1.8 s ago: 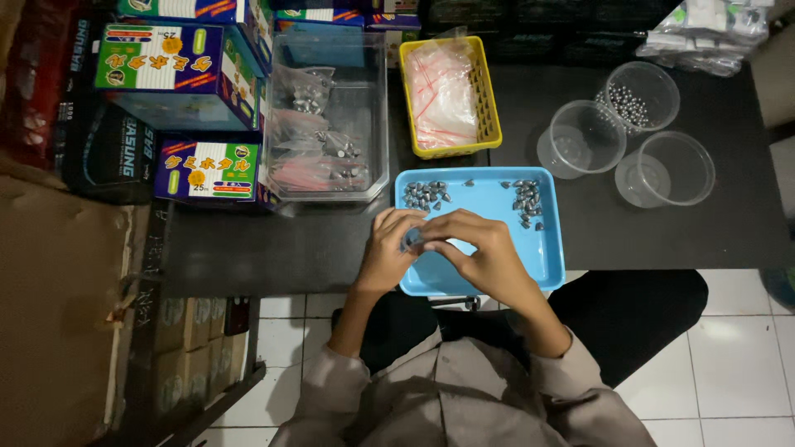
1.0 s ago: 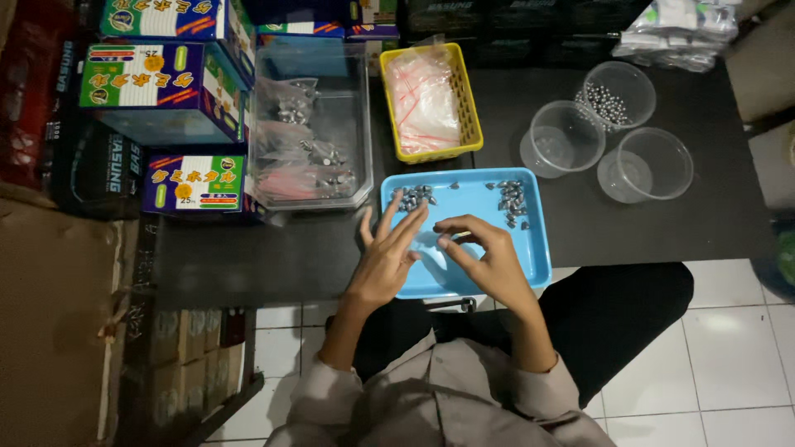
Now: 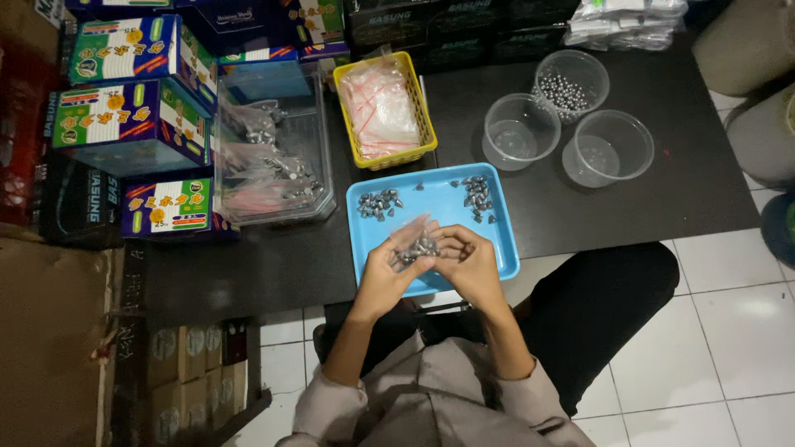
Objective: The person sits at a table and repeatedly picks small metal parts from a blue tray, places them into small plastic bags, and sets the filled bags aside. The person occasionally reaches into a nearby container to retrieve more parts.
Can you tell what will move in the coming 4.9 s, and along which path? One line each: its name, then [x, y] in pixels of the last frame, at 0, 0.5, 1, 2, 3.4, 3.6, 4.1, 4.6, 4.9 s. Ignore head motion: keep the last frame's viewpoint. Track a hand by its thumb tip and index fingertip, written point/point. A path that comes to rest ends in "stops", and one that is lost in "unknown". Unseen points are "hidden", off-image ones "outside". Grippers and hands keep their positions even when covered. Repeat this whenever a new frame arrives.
small zip bag of metal parts: [416, 245] [419, 257] [429, 262] [426, 261] stops
left hand: [441, 261]/[429, 222] [411, 236]/[432, 233] [422, 261]/[435, 254] [419, 265]/[427, 257] [416, 258]/[425, 260] [420, 261]/[423, 258] [408, 259]/[412, 257] [412, 259]/[416, 256] [416, 261]/[421, 259]
right hand: [419, 263]/[429, 233] [430, 256]/[434, 245] [439, 254]/[440, 255] [433, 259]/[431, 261] [430, 249]/[429, 262] [434, 249]/[433, 257] [439, 256]/[443, 243] [441, 256]/[455, 249] [424, 260]/[434, 240]

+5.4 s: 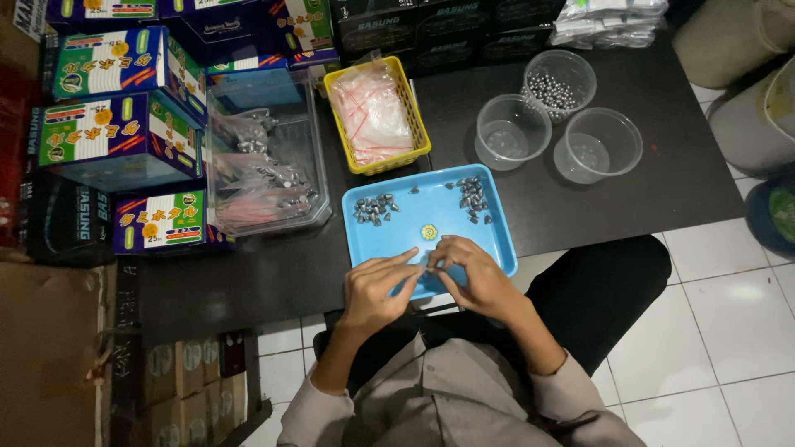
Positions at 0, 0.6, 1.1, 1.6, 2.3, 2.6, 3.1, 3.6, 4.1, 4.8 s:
small zip bag of metal parts: [425, 268] [434, 270] [386, 246] [283, 182] [278, 185] [297, 210] [296, 200] stops
left hand: [417, 273]/[422, 274] [417, 274]/[422, 274] [376, 245]/[381, 242] [294, 209]/[289, 188] [267, 186]/[282, 171] [285, 198]/[293, 179] [296, 183]/[300, 186] [283, 190]/[281, 196] stops
right hand: [434, 271]/[440, 268] [451, 272]/[468, 279] [396, 237]/[385, 239] [299, 160]/[288, 158] [293, 177]/[295, 185] [389, 143]/[398, 153] [382, 160]/[371, 155] [315, 194]/[313, 189] [319, 197]/[318, 188] [303, 181]/[290, 166]

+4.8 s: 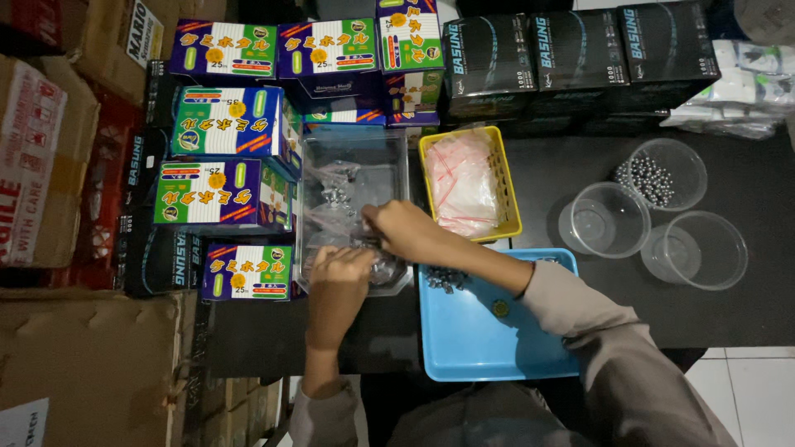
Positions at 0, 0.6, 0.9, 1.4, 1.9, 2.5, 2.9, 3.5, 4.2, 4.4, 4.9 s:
small zip bag of metal parts: [376, 262] [349, 271] stops
small clear zip bag: hidden hidden [462, 199] [498, 215] [518, 374] outside outside [529, 444] [533, 444] outside outside
left hand: [374, 261]/[375, 263] [404, 265]/[404, 258] [476, 307]/[477, 300] [485, 339]/[485, 329] [544, 393]/[534, 344] [537, 440]/[533, 402] [530, 440]/[538, 388] [532, 426]/[524, 368] [531, 424]/[547, 384] [525, 427]/[549, 396] [527, 433]/[544, 403]
right hand: [385, 241]/[374, 222] [472, 225]/[475, 204] [460, 214]/[470, 211] [503, 222]/[502, 220] [512, 362]/[522, 361] outside outside [539, 445]/outside [534, 445]/[533, 444] outside/[530, 442] outside

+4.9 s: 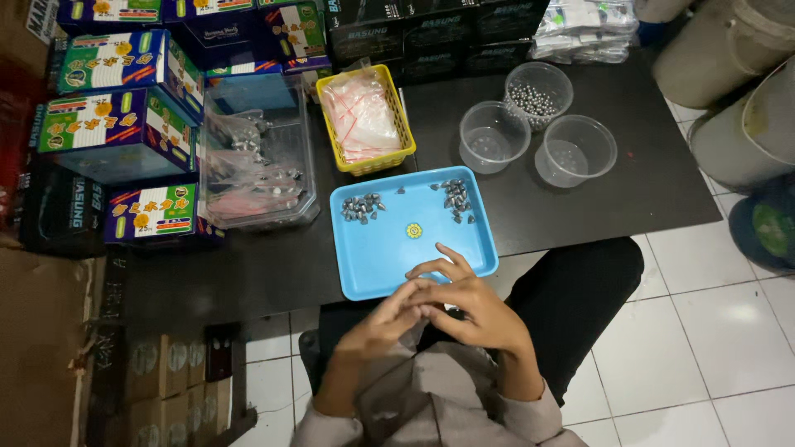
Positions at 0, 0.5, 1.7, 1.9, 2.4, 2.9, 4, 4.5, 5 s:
small clear zip bag: [415, 319] [386, 285] [331, 266] [334, 267] [344, 269] [341, 267] [381, 212] [392, 222] [391, 222]
bunch of small metal sinkers: [363, 207] [363, 207] [357, 205] [358, 216] [369, 283] [370, 274] stops
left hand: [423, 308]/[441, 285] [376, 302]/[395, 291] [336, 268]/[346, 263] [340, 267]/[350, 262] [350, 270]/[353, 267] [349, 266]/[350, 262] [398, 228]/[389, 203] [401, 238]/[398, 216] [401, 242]/[398, 218]
right hand: [421, 306]/[409, 312] [387, 291]/[385, 300] [366, 232]/[345, 193] [354, 228]/[343, 208] [397, 288]/[365, 283] [408, 280]/[372, 252] [390, 273]/[390, 266] [403, 228]/[397, 218] [385, 212]/[384, 200]

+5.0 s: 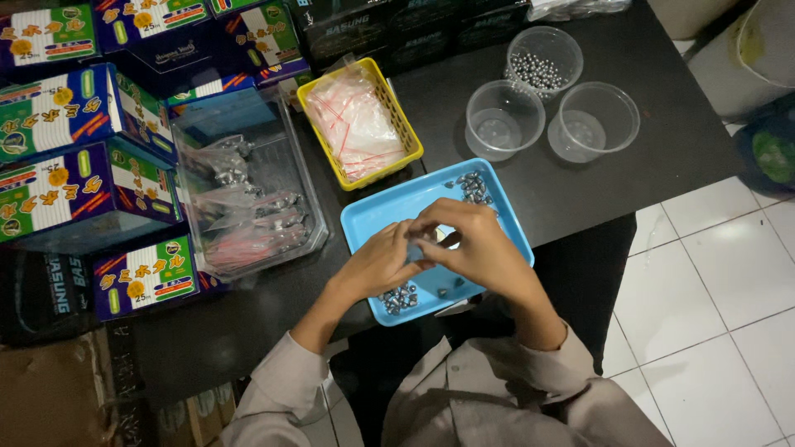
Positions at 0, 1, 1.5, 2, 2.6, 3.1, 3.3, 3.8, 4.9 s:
left hand: [432, 263]/[422, 237] [427, 243]/[416, 236] [425, 237]/[415, 232] [428, 243]/[414, 235] [421, 250]/[416, 236] [427, 247]/[415, 233] [431, 247]/[415, 238] [435, 257]/[421, 249] [428, 255]/[421, 243]
right hand: [417, 244]/[414, 231] [457, 292]/[442, 285] [442, 309]/[421, 292] [437, 288]/[431, 288] [416, 242]/[408, 240] [424, 234]/[422, 221] [435, 292]/[433, 279] [419, 322]/[419, 308] [424, 300]/[427, 296]

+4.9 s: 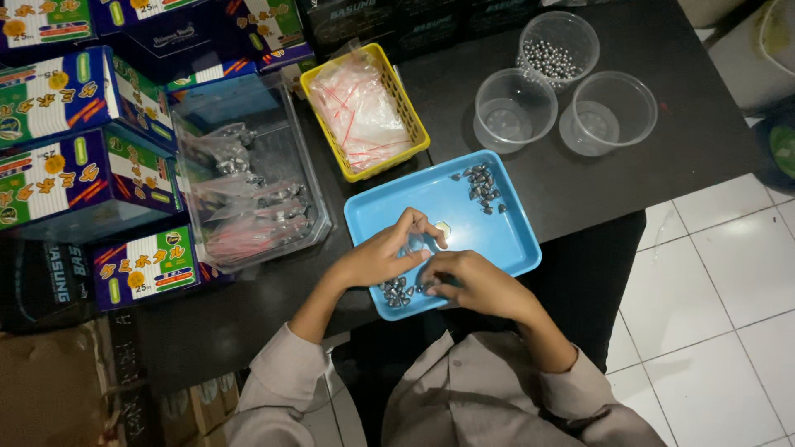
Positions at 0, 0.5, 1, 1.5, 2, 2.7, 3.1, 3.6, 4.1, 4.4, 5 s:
left hand: [432, 249]/[425, 236] [431, 247]/[425, 236] [429, 244]/[422, 238] [419, 251]/[423, 238] [425, 238]/[415, 233] [423, 232]/[415, 232] [424, 234]/[414, 233] [419, 238]/[416, 231] [418, 241]/[422, 232] [414, 242]/[418, 234] [426, 238]/[416, 234]
right hand: [427, 295]/[430, 291] [423, 316]/[426, 308] [429, 279]/[430, 275] [407, 240]/[406, 232] [423, 284]/[418, 281] [394, 295]/[383, 276] [396, 279]/[391, 277] [414, 258]/[413, 243] [410, 229]/[403, 220] [418, 234]/[402, 234] [423, 287]/[412, 285]

